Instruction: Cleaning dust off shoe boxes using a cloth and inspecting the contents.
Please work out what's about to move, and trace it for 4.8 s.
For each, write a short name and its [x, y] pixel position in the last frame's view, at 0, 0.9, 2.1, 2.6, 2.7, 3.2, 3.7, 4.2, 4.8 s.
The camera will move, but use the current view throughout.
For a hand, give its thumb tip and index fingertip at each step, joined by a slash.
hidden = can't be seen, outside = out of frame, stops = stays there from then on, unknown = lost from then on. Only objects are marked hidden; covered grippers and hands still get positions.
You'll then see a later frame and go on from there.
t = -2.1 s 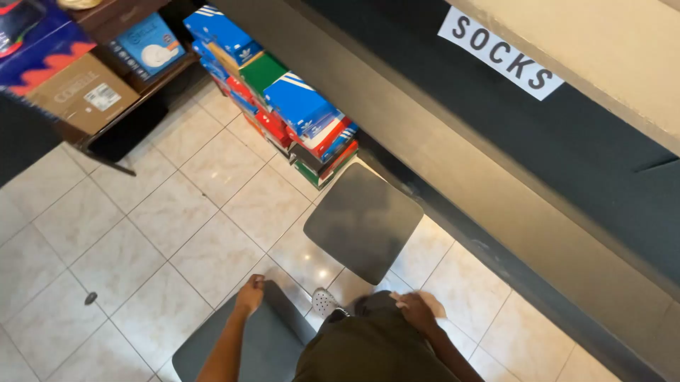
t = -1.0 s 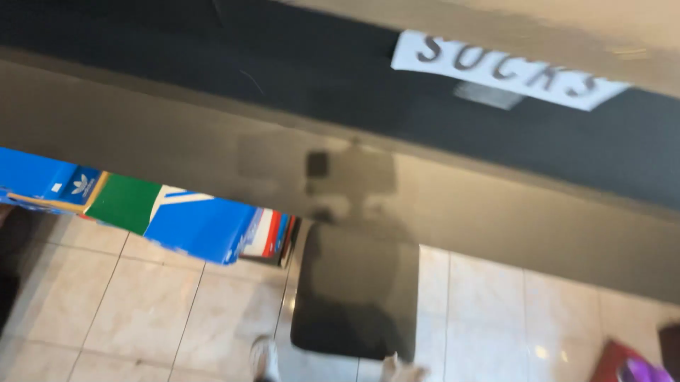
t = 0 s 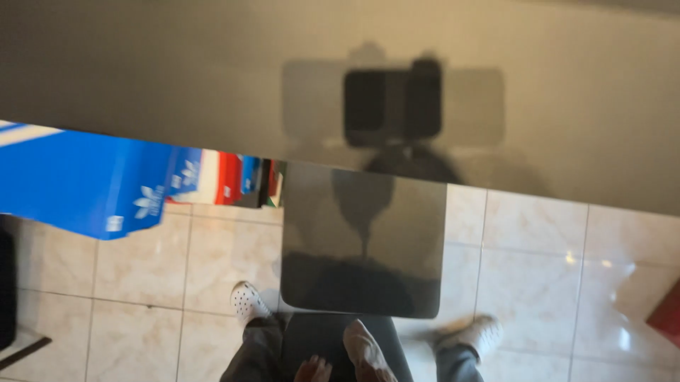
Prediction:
beige cloth: [362, 346] [386, 287] [402, 291] [403, 278] [401, 284] [383, 294] [362, 321] [371, 302] [374, 300]
blue Adidas shoe box: [80, 180] [80, 180] [80, 180] [80, 180] [80, 180] [80, 180] [80, 180] [75, 181] [189, 279]
dark gray stool: [338, 346] [354, 344] [354, 344] [354, 344] [354, 344] hidden hidden hidden hidden
right hand: [396, 329]/[423, 314] [418, 249]/[432, 230] [436, 263]/[436, 249] [406, 230]/[397, 211] [402, 235]/[392, 216] [371, 264]/[361, 244] [350, 312]/[357, 304] [360, 306]/[373, 288] [386, 296]/[388, 287]

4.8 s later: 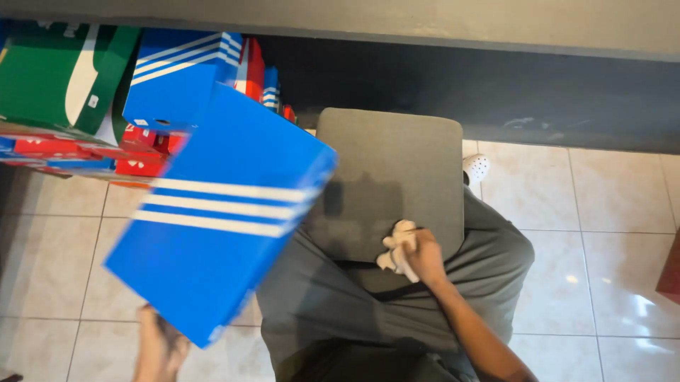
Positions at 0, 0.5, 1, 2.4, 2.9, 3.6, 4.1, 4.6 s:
beige cloth: [398, 249] [443, 238] [424, 183] [444, 160] [427, 258] [442, 163] [459, 194] [458, 233]
blue Adidas shoe box: [221, 212] [395, 218] [393, 220] [400, 210] [395, 209] [393, 210] [395, 220] [395, 222]
left hand: [166, 297]/[176, 296] [334, 207]/[325, 196] [321, 207]/[326, 202] [375, 207]/[360, 184] [361, 204]/[346, 186] [349, 251]/[328, 230] [346, 212]/[324, 185] [335, 209]/[322, 189]
right hand: [410, 241]/[410, 235] [442, 248]/[427, 234] [395, 188]/[405, 161] [435, 153]/[457, 148] [406, 269]/[427, 242] [435, 164]/[445, 167] [455, 185]/[458, 190] [437, 257]/[450, 235]

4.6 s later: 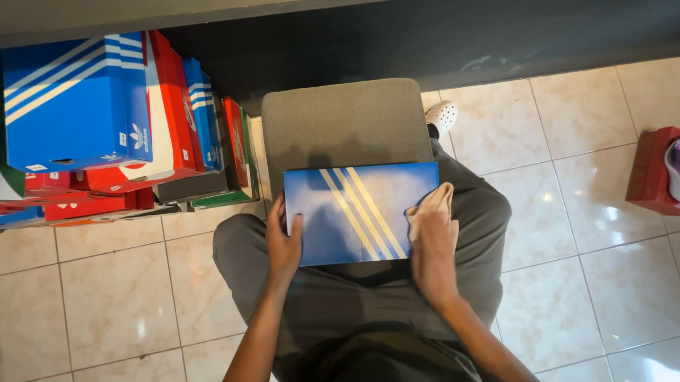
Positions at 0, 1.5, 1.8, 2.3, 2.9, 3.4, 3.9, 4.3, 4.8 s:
beige cloth: [431, 210] [385, 171] [365, 260] [359, 139] [333, 203] [422, 178] [421, 139] [381, 258] [332, 206]
blue Adidas shoe box: [363, 213] [363, 211] [363, 209] [365, 214] [373, 180] [368, 186] [357, 182] [334, 198] [339, 201]
left hand: [295, 217]/[277, 196] [326, 197]/[305, 176] [307, 203]/[307, 186] [347, 309]/[356, 305] [305, 221]/[291, 201] [306, 242]/[302, 240] [284, 227]/[274, 224] [305, 216]/[283, 192] [270, 211]/[289, 195]
right hand: [414, 240]/[423, 215] [378, 174]/[392, 169] [356, 279]/[358, 246] [364, 134]/[374, 133] [320, 224]/[314, 192] [422, 181]/[443, 153] [417, 133]/[422, 134] [388, 249]/[392, 255] [312, 219]/[307, 187]

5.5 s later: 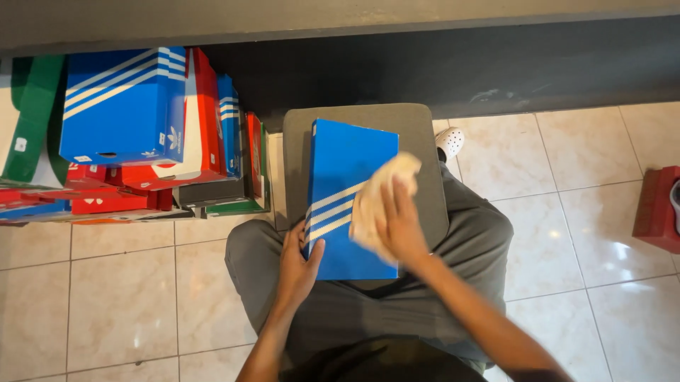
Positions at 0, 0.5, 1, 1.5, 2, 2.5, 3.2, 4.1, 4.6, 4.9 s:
beige cloth: [380, 207] [519, 246] [419, 234] [326, 218] [408, 264] [322, 212] [415, 247] [405, 249] [308, 242] [333, 219]
blue Adidas shoe box: [353, 202] [397, 206] [357, 213] [347, 214] [350, 208] [354, 207] stops
left hand: [325, 243]/[308, 224] [453, 305]/[471, 255] [294, 288]/[299, 280] [246, 257]/[255, 241] [250, 257]/[262, 242] [254, 257]/[265, 244] [256, 258]/[270, 252] stops
right hand: [376, 215]/[381, 186] [510, 235]/[488, 242] [423, 241]/[419, 227] [284, 232]/[274, 212] [401, 287]/[395, 281] [287, 232]/[285, 220] [405, 256]/[401, 251] [407, 277]/[395, 251] [282, 275]/[275, 264] [331, 244]/[321, 219]

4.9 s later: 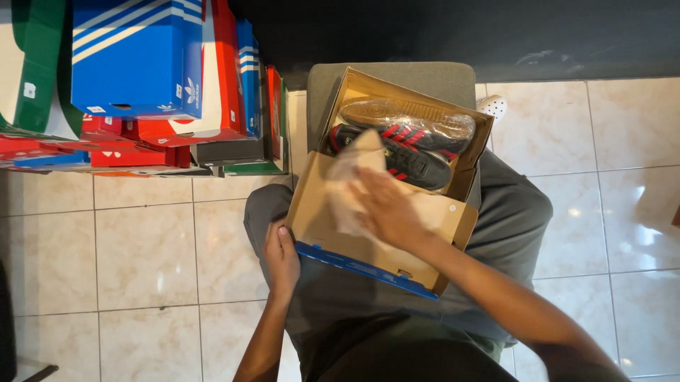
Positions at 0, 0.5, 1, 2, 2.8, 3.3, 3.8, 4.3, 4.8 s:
beige cloth: [361, 189] [399, 258] [428, 229] [446, 263] [449, 258] [335, 226] [419, 283] [371, 286] [342, 228]
blue Adidas shoe box: [388, 180] [392, 198] [392, 205] stops
left hand: [278, 226]/[292, 220] [294, 264]/[297, 248] [297, 276]/[304, 270] [295, 277]/[301, 268] [288, 275]/[301, 267] [287, 277]/[299, 270] [290, 275]/[297, 266] [283, 278]/[298, 271] [284, 278]/[296, 270]
right hand: [358, 215]/[349, 189] [379, 280]/[370, 275] [407, 244]/[411, 231] [438, 288]/[422, 264] [449, 269]/[437, 265] [327, 259]/[318, 229] [414, 307]/[395, 291] [360, 295]/[352, 293] [355, 225]/[347, 217]

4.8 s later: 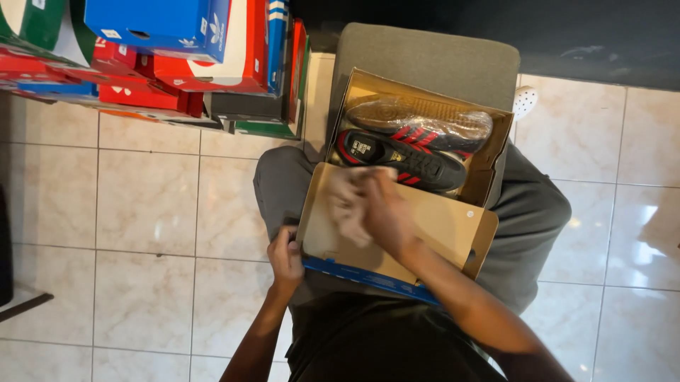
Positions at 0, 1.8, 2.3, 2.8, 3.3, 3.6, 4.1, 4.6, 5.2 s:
beige cloth: [356, 202] [432, 176] [415, 90] [425, 232] [439, 141] [423, 238] [407, 83] [352, 218] [452, 221]
blue Adidas shoe box: [409, 186] [420, 140] [426, 123] [420, 159] [417, 161] [421, 156] [417, 158] [432, 165] [441, 155]
left hand: [290, 243]/[302, 238] [369, 176]/[375, 156] [379, 220]/[373, 196] [393, 166]/[373, 130] [390, 166]/[367, 133] [392, 166]/[371, 132] [385, 164]/[369, 129] [308, 153]/[306, 136] [390, 118]/[383, 87]
right hand: [369, 201]/[363, 191] [440, 207]/[443, 180] [441, 95]/[432, 81] [441, 215]/[448, 214] [462, 123]/[464, 131] [449, 219]/[451, 227] [418, 54]/[434, 68] [351, 229]/[351, 213] [473, 239]/[469, 226]

